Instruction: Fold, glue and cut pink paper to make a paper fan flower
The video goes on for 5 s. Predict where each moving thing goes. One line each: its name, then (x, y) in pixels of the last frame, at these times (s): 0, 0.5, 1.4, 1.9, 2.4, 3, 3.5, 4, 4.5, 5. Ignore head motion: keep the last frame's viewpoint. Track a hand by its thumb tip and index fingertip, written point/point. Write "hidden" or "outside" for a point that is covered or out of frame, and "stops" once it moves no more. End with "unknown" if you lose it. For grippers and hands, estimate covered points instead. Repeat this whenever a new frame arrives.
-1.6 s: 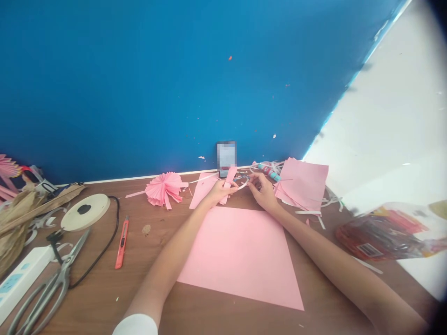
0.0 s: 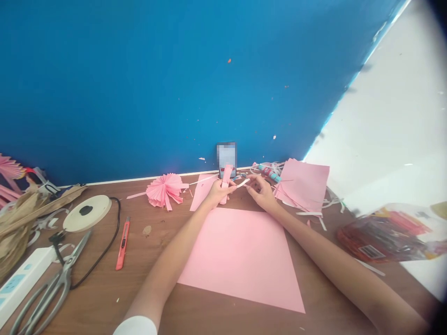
pleated pink paper strip: (226, 183) (227, 184) (227, 184) (225, 182) (232, 180) (235, 183) (241, 186) (240, 180) (244, 182) (245, 183)
thin white ribbon strip: (243, 182) (244, 183) (245, 178) (248, 181) (250, 177) (251, 172) (259, 192) (251, 174) (246, 187) (242, 188)
left hand: (237, 187)/(235, 186) (238, 187)/(236, 186) (237, 186)/(236, 186) (226, 177)/(233, 179) (231, 182)/(229, 178) (234, 184)/(234, 182) (238, 187)/(235, 187) (235, 183)/(238, 180) (236, 184)/(240, 181) (239, 189)/(243, 183)
right hand: (248, 186)/(247, 178) (247, 193)/(246, 190) (244, 190)/(243, 185) (252, 182)/(252, 175) unknown

